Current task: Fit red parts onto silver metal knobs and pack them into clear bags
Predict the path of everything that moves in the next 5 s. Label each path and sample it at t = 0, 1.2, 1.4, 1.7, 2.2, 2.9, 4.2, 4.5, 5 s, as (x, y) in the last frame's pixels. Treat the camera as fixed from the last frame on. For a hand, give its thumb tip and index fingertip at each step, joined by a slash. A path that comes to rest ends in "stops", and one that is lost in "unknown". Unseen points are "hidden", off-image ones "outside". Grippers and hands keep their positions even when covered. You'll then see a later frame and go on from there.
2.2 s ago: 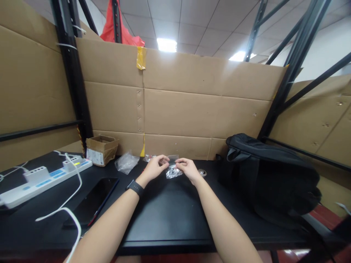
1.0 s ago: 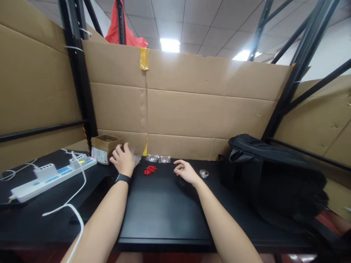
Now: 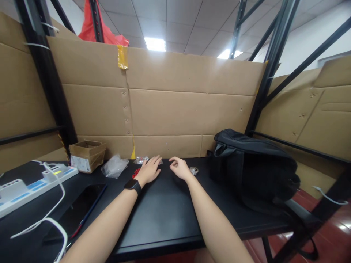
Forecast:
small clear plastic bag: (158, 161) (163, 174) (162, 174) (162, 172) (165, 174) (176, 160) (183, 162) stops
silver metal knob: hidden hidden hidden hidden hidden hidden (180, 181) (178, 179) (170, 163)
left hand: (160, 169)/(163, 159) (165, 167)/(166, 170) (163, 168)/(164, 169) (158, 162)/(160, 163) (163, 163)/(165, 163) (166, 170)/(166, 165) (163, 171)/(165, 168) (164, 172)/(166, 168) (167, 166)/(167, 165)
right hand: (172, 167)/(169, 162) (166, 168)/(167, 165) (168, 171)/(167, 167) (172, 173)/(170, 174) (164, 168)/(164, 167) (183, 156)/(185, 154) (181, 188)/(177, 179) (180, 185)/(177, 178) (166, 168)/(166, 163)

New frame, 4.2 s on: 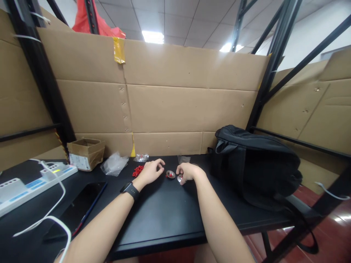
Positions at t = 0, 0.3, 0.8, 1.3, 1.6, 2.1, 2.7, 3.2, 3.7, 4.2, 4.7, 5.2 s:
silver metal knob: (180, 178) (178, 176) (170, 160) (187, 160) (192, 166) hidden hidden hidden hidden hidden hidden hidden
silver metal knob: (171, 175) (171, 175) (171, 175) (171, 175) (171, 175) (171, 175) (170, 175) (171, 168) (175, 158) (170, 163) (193, 164) (193, 167)
small red part: hidden hidden hidden hidden hidden hidden hidden (168, 169) (161, 161) (165, 164) (138, 167) hidden
small red part: hidden hidden (167, 161) (146, 157) (138, 167) hidden hidden hidden hidden hidden hidden hidden
left hand: (163, 168)/(165, 166) (164, 169)/(167, 165) (167, 163)/(168, 162) (147, 160)/(146, 162) (138, 166)/(137, 167) (161, 169)/(165, 164) (169, 174)/(170, 178) (165, 170)/(167, 171) (161, 160)/(162, 163) (163, 163)/(164, 165) (139, 166)/(138, 167) (147, 160)/(148, 159)
right hand: (182, 185)/(177, 176) (181, 182)/(178, 175) (166, 165)/(166, 160) (186, 165)/(187, 159) (193, 169)/(192, 163) (194, 169)/(192, 163) (176, 170)/(173, 167) (167, 179)/(165, 170) (173, 165)/(172, 158) (169, 170)/(167, 164) (192, 169)/(194, 164) (191, 168)/(195, 160)

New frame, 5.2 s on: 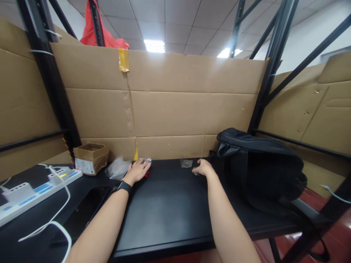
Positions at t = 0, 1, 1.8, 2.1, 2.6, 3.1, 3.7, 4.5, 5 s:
small clear plastic bag: (146, 161) (148, 164) (164, 162) (164, 163) (166, 161) (163, 162) (165, 163) (120, 163) (121, 163)
silver metal knob: hidden hidden (164, 163) (163, 164) (161, 160) (163, 163) (167, 162) (171, 161) (171, 161)
left hand: (150, 164)/(151, 163) (150, 166)/(145, 165) (167, 164)/(166, 161) (164, 162)/(163, 162) (159, 156)/(160, 158) (162, 158)/(163, 158) (159, 161)/(160, 155) (118, 164)/(113, 157) (122, 166)/(122, 165)
right hand: (194, 172)/(197, 164) (195, 164)/(197, 160) (165, 169)/(164, 160) (171, 167)/(168, 157) (176, 161)/(171, 161) (168, 165)/(167, 161) (170, 163)/(171, 164) (174, 161)/(174, 161) (174, 161)/(174, 161)

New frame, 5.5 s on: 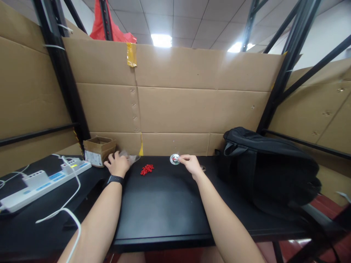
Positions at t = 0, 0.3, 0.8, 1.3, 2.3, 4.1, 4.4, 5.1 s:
small clear plastic bag: (192, 160) (192, 160) (192, 160) (192, 160) (192, 160) (192, 160) (192, 160) (183, 155)
silver metal knob: hidden hidden hidden hidden (178, 163) (200, 168) stops
silver metal knob: (175, 159) (174, 165) (173, 166) (173, 172) stops
small red part: (175, 159) (174, 165) (174, 166) (173, 173) stops
right hand: (178, 158)/(178, 160) (176, 162)/(176, 164) (176, 164)/(175, 166) (176, 170)/(176, 172) (175, 170)/(175, 159) (199, 169)/(200, 164) (195, 167)/(191, 166) (186, 157)/(182, 156)

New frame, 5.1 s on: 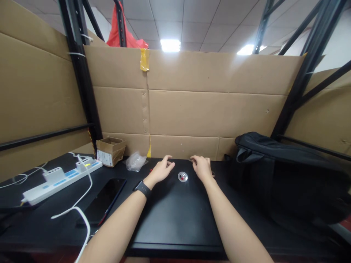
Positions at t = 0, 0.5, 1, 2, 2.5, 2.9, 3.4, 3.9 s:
small clear plastic bag: (194, 159) (171, 162) (136, 155) hidden hidden hidden hidden hidden
silver metal knob: (183, 177) hidden hidden (183, 176) (181, 176) (180, 172) (187, 166) (208, 170)
small red part: (183, 178) hidden hidden (183, 177) (180, 176) (179, 173) (169, 164) (155, 169)
left hand: (174, 164)/(174, 158) (169, 161)/(167, 156) (136, 152)/(136, 153) (145, 155)/(135, 144) (180, 178)/(182, 177) (178, 175)/(180, 175) (167, 166)/(169, 166) (154, 171)/(156, 171)
right hand: (195, 162)/(190, 160) (172, 171)/(167, 170) (178, 168)/(174, 166) (183, 182)/(179, 171) (180, 181)/(178, 176) (178, 180)/(176, 171) (182, 172)/(183, 165) (206, 173)/(207, 166)

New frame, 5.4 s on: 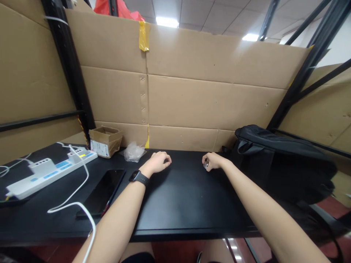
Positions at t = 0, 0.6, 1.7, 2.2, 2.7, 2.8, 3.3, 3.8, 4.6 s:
silver metal knob: (206, 164) (203, 160) (206, 159) (209, 154) (207, 157) stops
right hand: (209, 170)/(203, 164) (206, 166)/(200, 160) (208, 167)/(202, 162) (212, 160)/(206, 156) (209, 165)/(204, 158) stops

